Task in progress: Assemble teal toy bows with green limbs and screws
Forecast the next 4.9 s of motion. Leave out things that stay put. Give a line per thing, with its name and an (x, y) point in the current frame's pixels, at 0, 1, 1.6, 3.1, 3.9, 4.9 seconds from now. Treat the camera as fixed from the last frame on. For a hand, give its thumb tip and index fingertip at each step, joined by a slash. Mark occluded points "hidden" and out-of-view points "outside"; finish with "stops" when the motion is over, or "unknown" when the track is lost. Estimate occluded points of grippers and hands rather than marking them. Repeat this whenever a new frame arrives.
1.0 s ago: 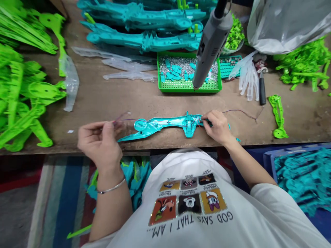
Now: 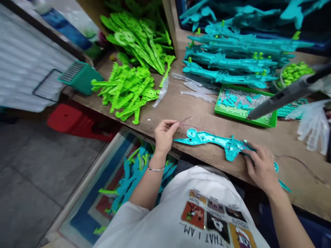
teal toy bow body: (232, 147) (233, 147) (239, 148) (231, 144) stops
thin red and black wire: (238, 143) (238, 141) (246, 142) (240, 140) stops
green bow limb half with grooves: hidden (132, 106) (181, 132) (187, 130) stops
left hand: (179, 124)/(176, 123) (144, 102)/(143, 98) (185, 137)/(192, 131) (195, 135)/(195, 133) (189, 132)/(191, 132) (188, 133)/(185, 127)
right hand: (247, 160)/(241, 153) (209, 134)/(207, 130) (216, 135)/(214, 130) (201, 130)/(197, 132) (188, 130)/(190, 131) (190, 132)/(192, 131)

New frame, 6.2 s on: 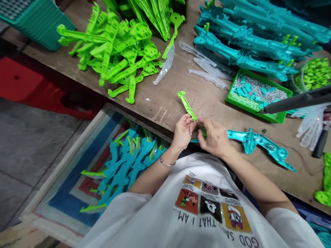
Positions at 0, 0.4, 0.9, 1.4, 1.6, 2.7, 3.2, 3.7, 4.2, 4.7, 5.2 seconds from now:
left hand: (201, 122)/(196, 116) (200, 124)/(194, 114) (196, 117)/(191, 110) (197, 111)/(190, 110) (197, 112)/(191, 110) (197, 113)/(191, 108) (196, 113)/(190, 108) (196, 114)/(190, 109) (198, 113)/(191, 110) (197, 127)/(202, 117) (195, 124)/(201, 124)
right hand: (202, 130)/(197, 121) (194, 121)/(186, 122) (194, 112)/(191, 114) (193, 112)/(181, 108) (190, 105)/(183, 107) (192, 105)/(186, 104) (191, 105)/(188, 105) (195, 114)/(185, 104) (202, 115)/(197, 111) (205, 129)/(203, 126) (206, 132)/(202, 128)

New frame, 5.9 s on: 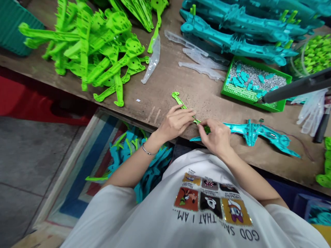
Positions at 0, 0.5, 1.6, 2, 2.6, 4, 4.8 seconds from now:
right hand: (200, 125)/(201, 127) (200, 124)/(196, 126) (201, 125)/(198, 125) (204, 128)/(198, 126) (208, 126)/(205, 127) (202, 128)/(199, 128) (207, 124)/(205, 125)

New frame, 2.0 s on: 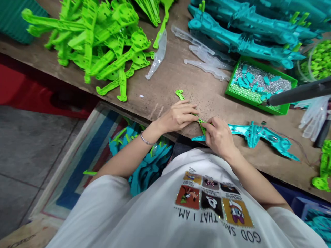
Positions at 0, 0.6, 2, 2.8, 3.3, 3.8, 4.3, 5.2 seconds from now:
left hand: (194, 120)/(198, 120) (194, 123)/(198, 122) (199, 118)/(198, 120) (195, 122)/(200, 124) (194, 125)/(200, 125) (195, 124)/(200, 124) (195, 124)/(198, 124) (199, 130)/(205, 125)
right hand: (206, 127)/(201, 125) (210, 125)/(207, 126) (205, 127)/(202, 127) (210, 124)/(207, 125) (208, 123)/(208, 125) (209, 125)/(209, 126) (209, 129)/(208, 131) (216, 127)/(214, 129)

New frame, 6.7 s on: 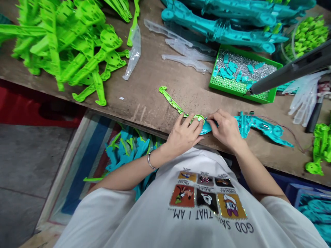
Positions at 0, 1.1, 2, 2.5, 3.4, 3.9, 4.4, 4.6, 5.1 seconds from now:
translucent plastic blade: (134, 54) (134, 54) (134, 54) (134, 54) (134, 54) (134, 54) (134, 54) (134, 54) (136, 46)
left hand: (201, 137)/(204, 121) (205, 138)/(209, 120) (205, 138)/(209, 120) (204, 138)/(210, 121) (205, 138)/(210, 121) (205, 138)/(210, 121) (205, 139)/(210, 122) (203, 137)/(210, 119) (133, 57)/(131, 53)
right hand: (210, 120)/(207, 121) (217, 120)/(214, 121) (217, 120)/(214, 122) (220, 120)/(216, 124) (228, 120)/(228, 121) (233, 123)/(226, 122) (216, 127)/(213, 125) stops

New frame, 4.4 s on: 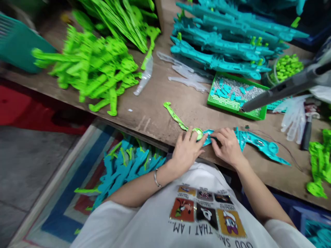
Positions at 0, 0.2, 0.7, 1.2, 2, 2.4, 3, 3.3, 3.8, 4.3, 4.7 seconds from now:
teal toy bow body: (239, 138) (239, 138) (239, 140) (234, 140) (235, 138) (236, 138) (237, 139) (238, 140) (235, 140) (231, 139) (231, 139)
translucent plastic blade: (145, 76) (145, 76) (149, 70) (184, 135) (177, 127) (177, 125) (176, 124) stops
green bow limb cover: (152, 45) (152, 45) (152, 45) (152, 45) (152, 45) (152, 45) (152, 45) (152, 45) (150, 46) (143, 67) (176, 118)
left hand: (202, 151)/(208, 134) (200, 148)/(207, 131) (145, 78)/(144, 75) (171, 133)/(179, 131) (180, 125)/(169, 111) (180, 124)/(167, 109) (180, 125)/(167, 106) (179, 123)/(169, 109) (153, 60)/(155, 62) (113, 64)/(102, 57) (167, 105)/(167, 101)
right hand: (213, 139)/(210, 137) (213, 139)/(211, 138) (213, 139)/(210, 136) (197, 149)/(197, 129) (202, 135)/(202, 127) (196, 137)/(195, 127) (190, 140)/(187, 131) (190, 141)/(186, 132) (192, 141)/(189, 129) (209, 128)/(205, 113) (187, 132)/(180, 122)

